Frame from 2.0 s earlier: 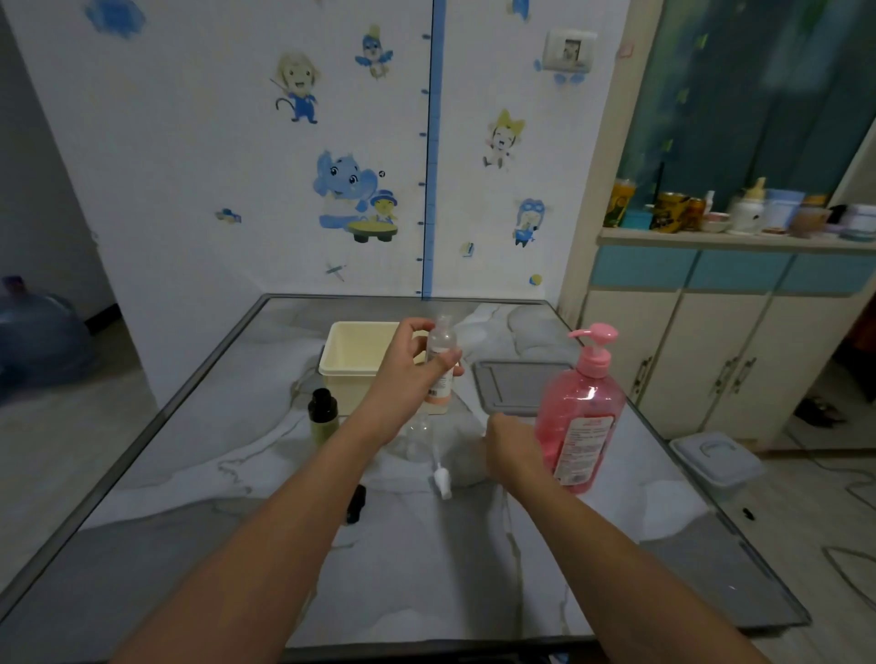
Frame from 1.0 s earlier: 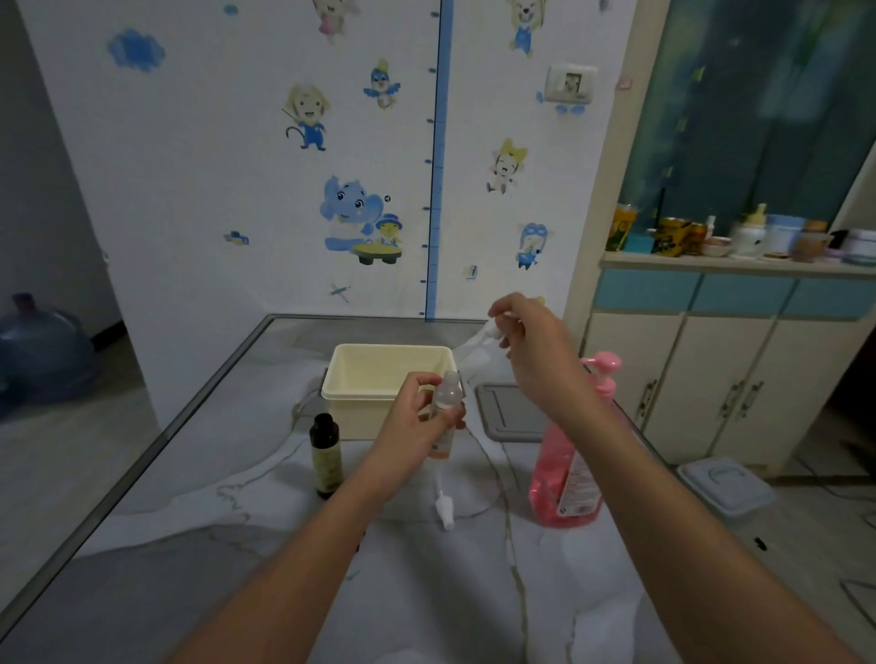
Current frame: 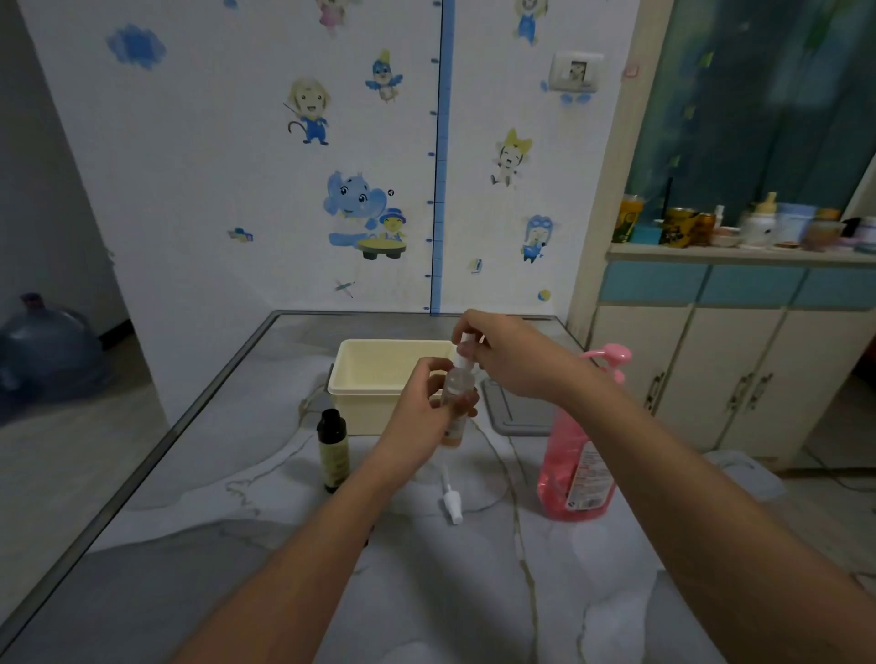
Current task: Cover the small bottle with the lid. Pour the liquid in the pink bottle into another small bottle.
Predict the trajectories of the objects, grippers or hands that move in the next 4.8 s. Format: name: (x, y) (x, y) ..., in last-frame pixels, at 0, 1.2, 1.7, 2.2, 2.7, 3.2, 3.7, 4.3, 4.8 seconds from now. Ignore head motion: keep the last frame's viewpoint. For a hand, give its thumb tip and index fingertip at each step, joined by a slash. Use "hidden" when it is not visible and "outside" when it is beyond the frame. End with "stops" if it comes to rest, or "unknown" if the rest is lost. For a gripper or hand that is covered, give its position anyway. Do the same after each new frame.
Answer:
small clear bottle with label: (457, 404) (457, 413) (467, 418) (464, 418) (497, 461) (499, 467) stops
white spray cap with tube: (467, 352) (468, 356) (477, 361) (472, 374) (500, 417) (501, 423) (505, 423) (505, 423) hidden
small plain clear bottle: (427, 456) (427, 456) (427, 456) (427, 456) (427, 456) (427, 456) (426, 451) (470, 374) (536, 371)
left hand: (479, 388)/(459, 367) (479, 401)/(468, 368) (485, 404)/(471, 373) (477, 404)/(470, 401) (489, 449)/(504, 449) (504, 443)/(497, 429) (448, 452)/(418, 418) (493, 374)/(483, 341) (561, 381)/(545, 351)
right hand: (461, 338)/(455, 343) (439, 357)/(458, 340) (441, 369)/(473, 373) (466, 375)/(473, 375) (496, 420)/(501, 417) (492, 403)/(504, 394) (542, 283)/(538, 286) (598, 290)/(587, 310) (593, 346)/(577, 360)

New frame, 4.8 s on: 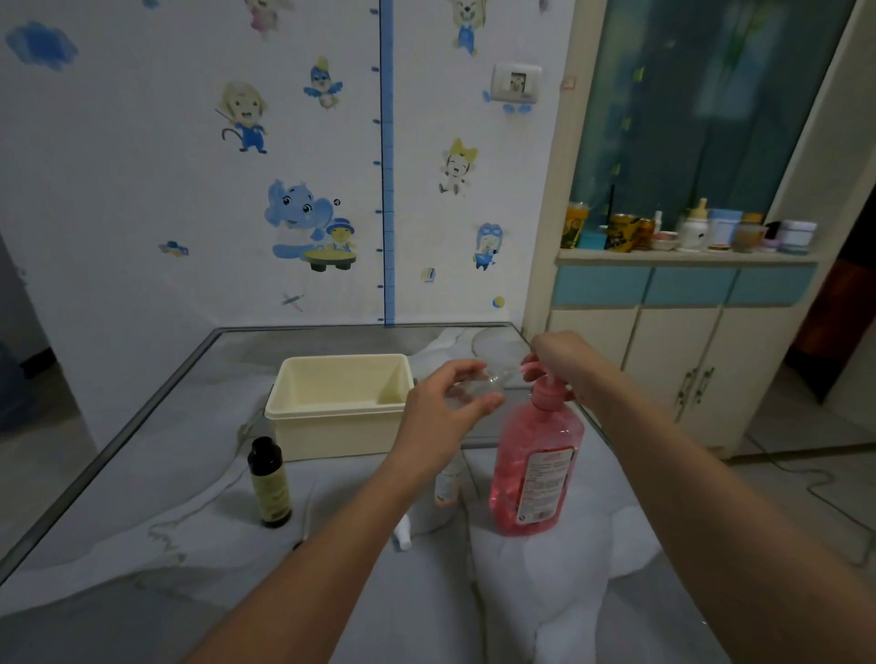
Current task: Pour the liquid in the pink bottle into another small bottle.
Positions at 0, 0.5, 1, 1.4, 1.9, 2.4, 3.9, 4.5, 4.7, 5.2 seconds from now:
small plain clear bottle: (479, 385) (496, 383) (507, 387) (501, 390) (502, 386) (500, 382) (500, 387) (499, 387) (501, 381) (500, 389)
left hand: (501, 395)/(485, 364) (519, 393)/(504, 362) (524, 399)/(511, 368) (523, 400)/(513, 371) (522, 395)/(512, 367) (521, 391)/(513, 363) (524, 398)/(516, 369) stops
right hand: (534, 357)/(519, 371) (527, 365)/(521, 369) (532, 393)/(524, 388) (532, 398)/(523, 389) (530, 388)/(540, 398) (531, 379)/(530, 385) (528, 396)/(529, 390) (529, 397)/(526, 388) (522, 382)/(531, 382) (529, 391)/(525, 387)

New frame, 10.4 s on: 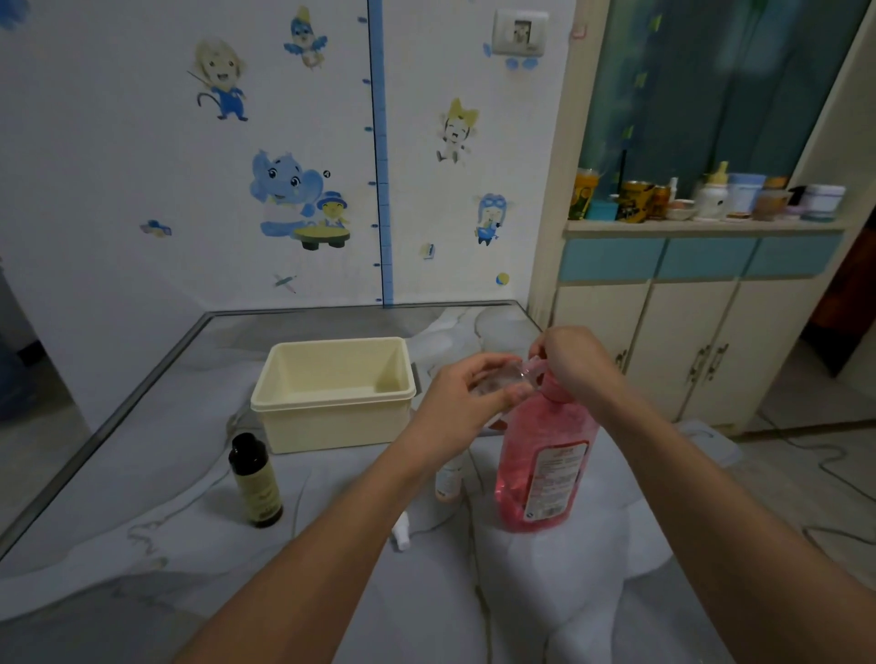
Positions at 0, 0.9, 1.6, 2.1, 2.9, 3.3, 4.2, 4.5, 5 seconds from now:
right hand: (536, 379)/(530, 370) (532, 368)/(522, 356) (536, 351)/(525, 360) (540, 373)/(531, 367) (538, 374)/(532, 389) (539, 375)/(525, 374) (541, 372)/(532, 367) (545, 380)/(526, 375) (537, 368)/(530, 373)

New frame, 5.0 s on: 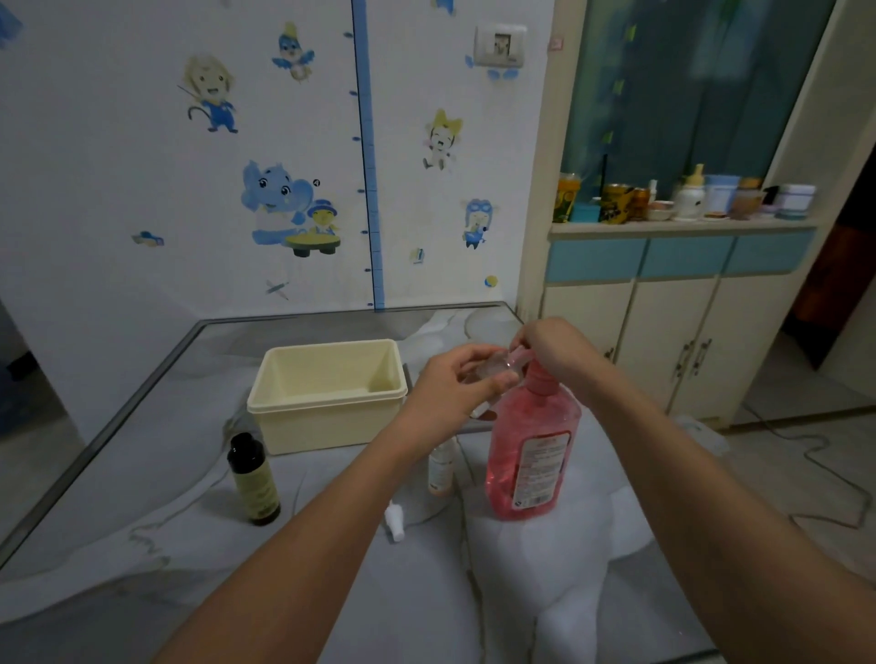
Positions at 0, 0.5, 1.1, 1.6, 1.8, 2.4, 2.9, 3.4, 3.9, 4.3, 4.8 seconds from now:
right hand: (521, 364)/(515, 369) (526, 356)/(510, 350) (520, 362)/(512, 358) (522, 355)/(513, 364) (526, 353)/(518, 368) (528, 370)/(519, 368) (528, 361)/(519, 364) (526, 352)/(521, 350) (519, 361)/(510, 360) (527, 343)/(517, 356) (524, 356)/(512, 351)

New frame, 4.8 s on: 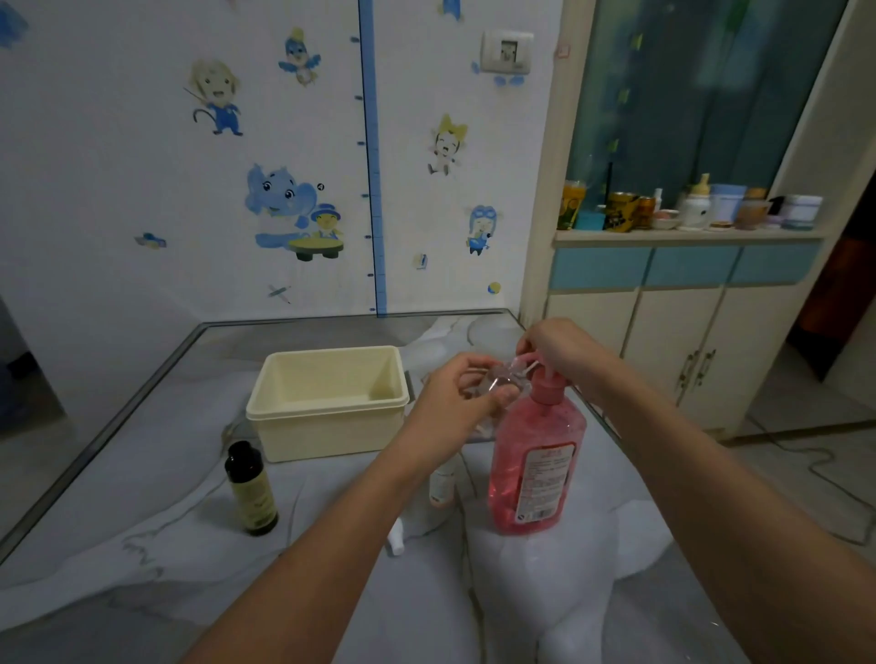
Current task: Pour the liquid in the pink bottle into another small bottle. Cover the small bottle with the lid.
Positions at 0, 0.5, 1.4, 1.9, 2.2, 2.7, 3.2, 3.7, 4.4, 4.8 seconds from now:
small plain clear bottle: (493, 383) (463, 386) (351, 398) (345, 404) (337, 408) (344, 424) (351, 418) (354, 426) (374, 441) (376, 439)
white spray cap with tube: (396, 538) (396, 538) (393, 542) (371, 450) (384, 413) (384, 329) (355, 340) (352, 379) (374, 395) (374, 390)
left hand: (514, 392)/(503, 367) (481, 387)/(457, 363) (365, 389)/(340, 368) (361, 394)/(336, 374) (350, 399)/(327, 379) (361, 416)/(335, 397) (370, 411)/(343, 391) (374, 415)/(346, 391) (393, 425)/(366, 389) (393, 423)/(367, 385)
right hand: (528, 366)/(516, 360) (524, 326)/(515, 340) (391, 546)/(399, 513) (361, 453)/(381, 441) (369, 421)/(382, 429) (377, 319)/(393, 301) (351, 337)/(357, 319) (344, 375)/(351, 364) (337, 383)/(395, 395) (369, 400)/(363, 376)

